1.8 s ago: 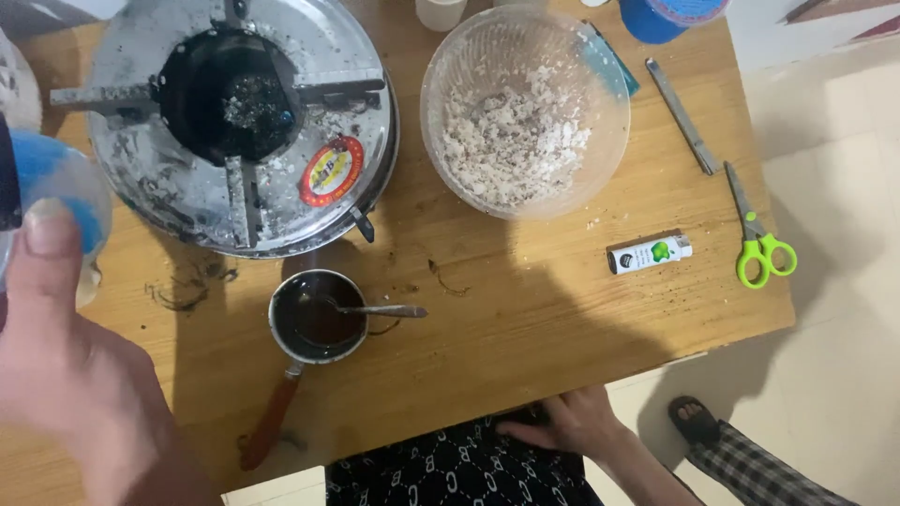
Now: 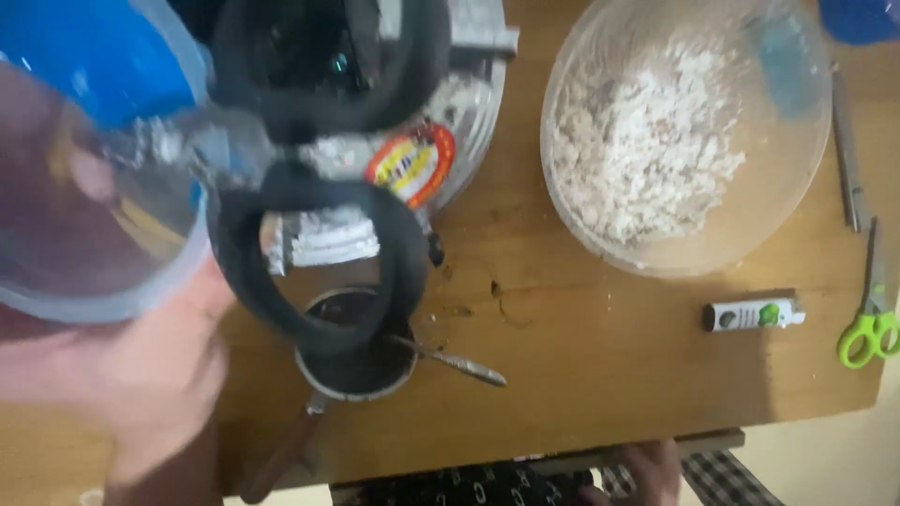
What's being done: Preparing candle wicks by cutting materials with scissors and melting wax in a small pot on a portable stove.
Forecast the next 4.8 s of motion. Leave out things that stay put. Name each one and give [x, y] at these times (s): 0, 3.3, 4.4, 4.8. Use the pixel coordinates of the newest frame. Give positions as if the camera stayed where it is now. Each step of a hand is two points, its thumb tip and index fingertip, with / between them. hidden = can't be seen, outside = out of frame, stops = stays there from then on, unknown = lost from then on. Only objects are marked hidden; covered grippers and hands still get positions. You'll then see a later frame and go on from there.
black-handled scissors: [274, 162] [339, 154] [423, 216] [429, 220]
right hand: [577, 494]/[604, 450] outside unknown

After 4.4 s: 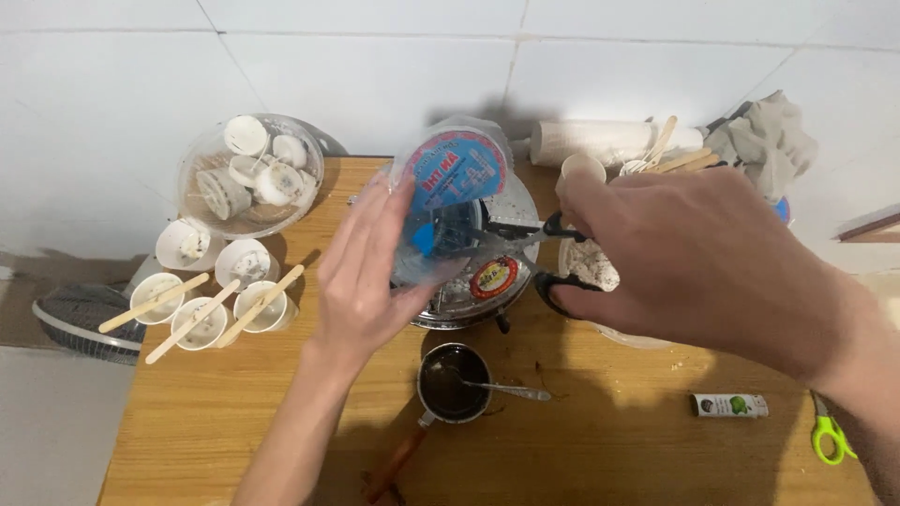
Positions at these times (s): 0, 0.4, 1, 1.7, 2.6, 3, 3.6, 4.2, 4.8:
clear plastic fuel tub with blue lid: [443, 211] [459, 220] [489, 202] [786, 201] [785, 328] [784, 315] [772, 330] stops
black-handled scissors: [527, 249] [526, 255] [586, 267] outside outside outside outside [871, 308] [635, 246]
blue fuel gel chunk: hidden hidden hidden [811, 204] [878, 247] [865, 238] [844, 236] [720, 201] [549, 258]
white lighter: [728, 406] [728, 406] [728, 406] [728, 406] [728, 406] [728, 406] [749, 440] [782, 496] [374, 280]
left hand: [463, 252]/[407, 190] [470, 259]/[423, 198] [510, 248]/[458, 158] [786, 270]/[776, 115] [765, 365]/[814, 295] [762, 335]/[794, 291] [740, 425]/[755, 421] outside/[746, 479] [403, 245]/[392, 317]
right hand: [563, 296]/[607, 221] [555, 298]/[598, 239] [611, 302]/[663, 273] outside outside outside outside [888, 354]/outside [666, 294]/[717, 271]

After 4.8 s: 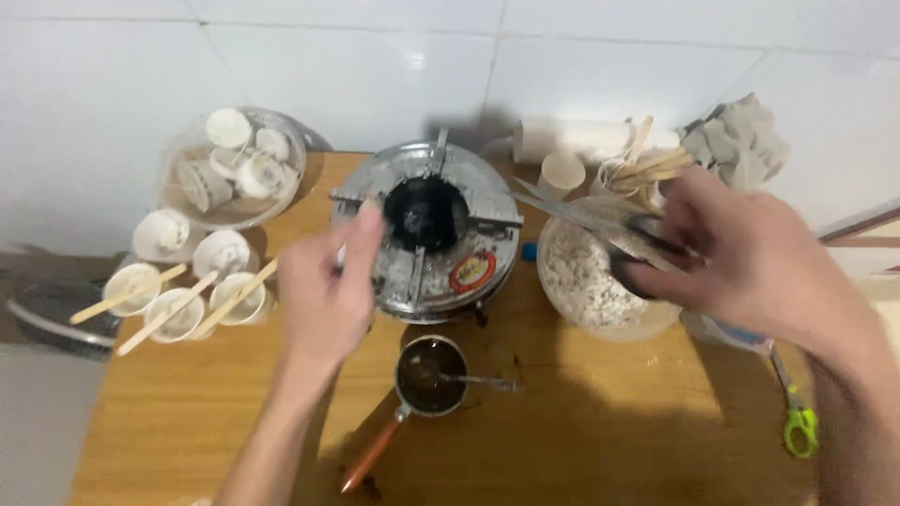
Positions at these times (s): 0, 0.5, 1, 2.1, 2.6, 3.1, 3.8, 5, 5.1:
black-handled scissors: [607, 233] [752, 359] [776, 367] [574, 256] [569, 249] [580, 249] [539, 211] [474, 223] [478, 228]
blue fuel gel chunk: [529, 252] [529, 252] [529, 252] [528, 248] [527, 245] [533, 236] [467, 181] [416, 179] [420, 195]
white lighter: [345, 254] [582, 324] [620, 437] hidden hidden [540, 406] [359, 203] [336, 212] [317, 217]
clear plastic bowl of wax flakes: [605, 274] [607, 265] [648, 332] [645, 365] stops
left hand: [373, 218]/[362, 292] [564, 355]/[544, 324] [609, 377]/[567, 403] [564, 447]/[588, 411] [560, 459]/[570, 411] [567, 460]/[536, 360] [386, 172]/[355, 249] [356, 175]/[344, 249] [277, 192]/[325, 276]
right hand: [636, 280]/[684, 257] [775, 415]/[847, 401] [788, 415]/[859, 411] [583, 291]/[626, 258] [575, 277]/[626, 254] [592, 281]/[629, 251] [550, 248]/[600, 218] [504, 246]/[538, 201] [472, 257]/[515, 207]

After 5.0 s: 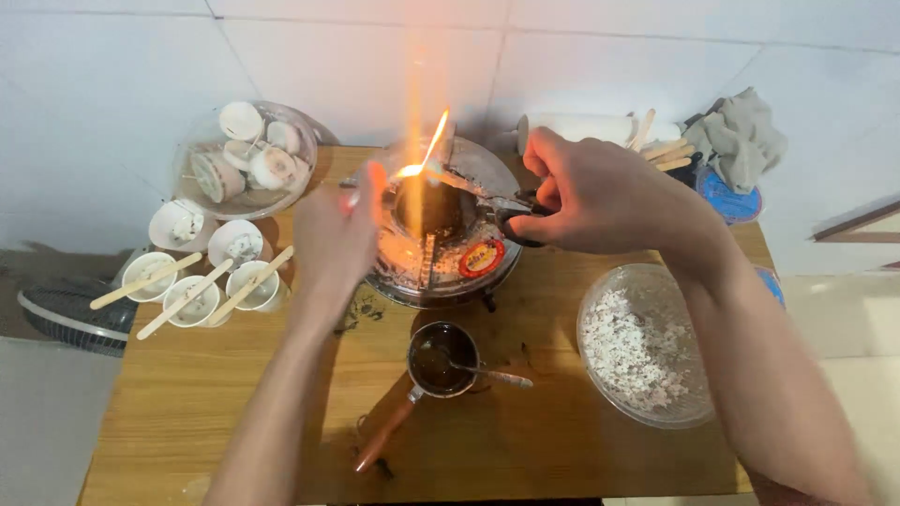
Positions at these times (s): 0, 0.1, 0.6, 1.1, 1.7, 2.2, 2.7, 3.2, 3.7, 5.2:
black-handled scissors: [492, 204] [495, 210] [499, 204] [457, 229] [462, 209] [593, 216] [851, 210] [776, 300] [761, 290] [761, 290]
blue fuel gel chunk: [426, 171] [429, 187] [420, 207] stops
white lighter: [353, 201] [337, 204] [280, 384] [318, 396] [310, 406] [303, 379] [344, 311] [467, 299] [419, 284] [440, 300]
left hand: [372, 165]/[362, 236] [301, 178]/[344, 262] [228, 405]/[312, 395] [284, 409]/[337, 396] [269, 421]/[331, 401] [279, 406]/[312, 363] [340, 327]/[345, 307] [471, 308]/[459, 283] [452, 283]/[414, 273] [476, 312]/[430, 248]
right hand: [517, 231]/[550, 186] [486, 242]/[526, 194] [522, 224]/[558, 193] [474, 245]/[506, 211] [476, 228]/[511, 203] [610, 249]/[660, 223] [849, 245]/[892, 229] [775, 326]/[790, 307] [544, 302]/[599, 218] [533, 336]/[546, 239]

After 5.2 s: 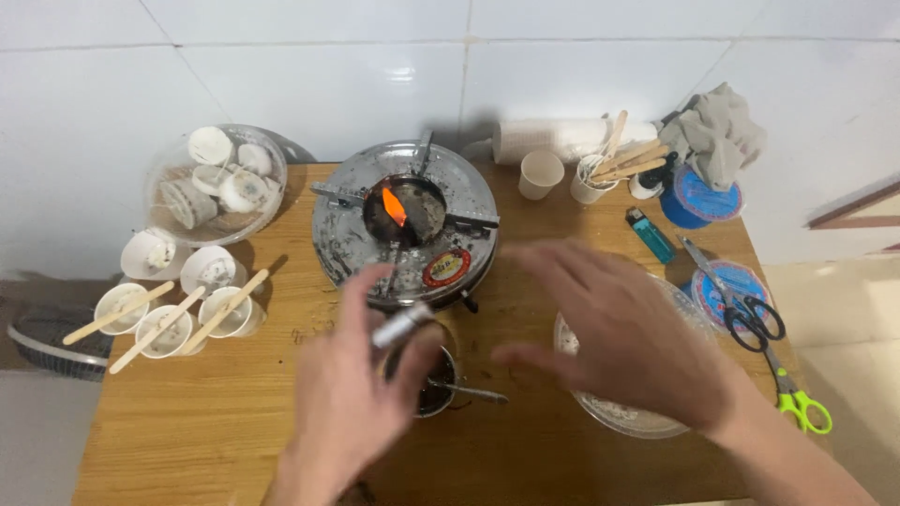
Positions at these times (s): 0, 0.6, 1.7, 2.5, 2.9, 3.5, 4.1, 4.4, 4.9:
white lighter: [401, 325] [724, 326] [643, 306] [557, 378] [554, 368] stops
clear plastic bowl of wax flakes: [633, 365] [633, 365] [613, 301] [602, 251] stops
small pot with wooden handle: [426, 378] [426, 378] [397, 307] [397, 196] [397, 196] stops
metal spoon: [470, 392] [470, 392] [470, 392] [470, 392] [470, 392] [434, 212] [392, 206] [420, 195] [419, 188]
left hand: [439, 334]/[391, 271] [403, 428]/[328, 400] [350, 381]/[326, 391] [367, 237]/[349, 264] [368, 240]/[356, 260] [358, 252]/[339, 264] stops
right hand: [492, 360]/[503, 259] [731, 335]/[720, 322] [643, 311]/[650, 308] [561, 389]/[566, 379] [543, 348]/[565, 307] [431, 214]/[467, 235] [401, 206]/[407, 201] [428, 189]/[436, 190] [440, 186]/[448, 188]

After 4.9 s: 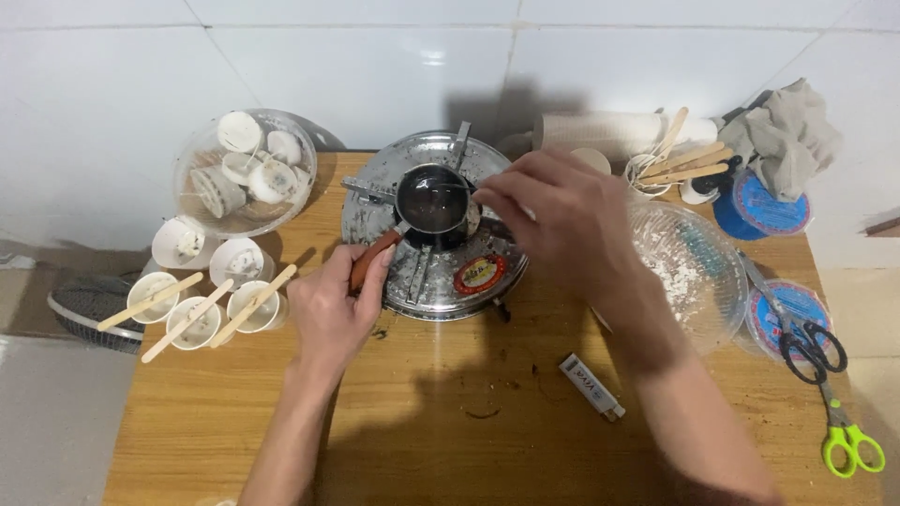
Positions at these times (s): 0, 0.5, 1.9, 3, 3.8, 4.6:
metal spoon: [457, 188] [452, 199] [460, 198] [486, 197] [564, 194] [677, 295]
right hand: [484, 193]/[491, 195] [471, 208]/[479, 208] [483, 203]/[492, 206] [524, 187]/[539, 211] [651, 215]/[629, 227] [735, 321]/[724, 365]

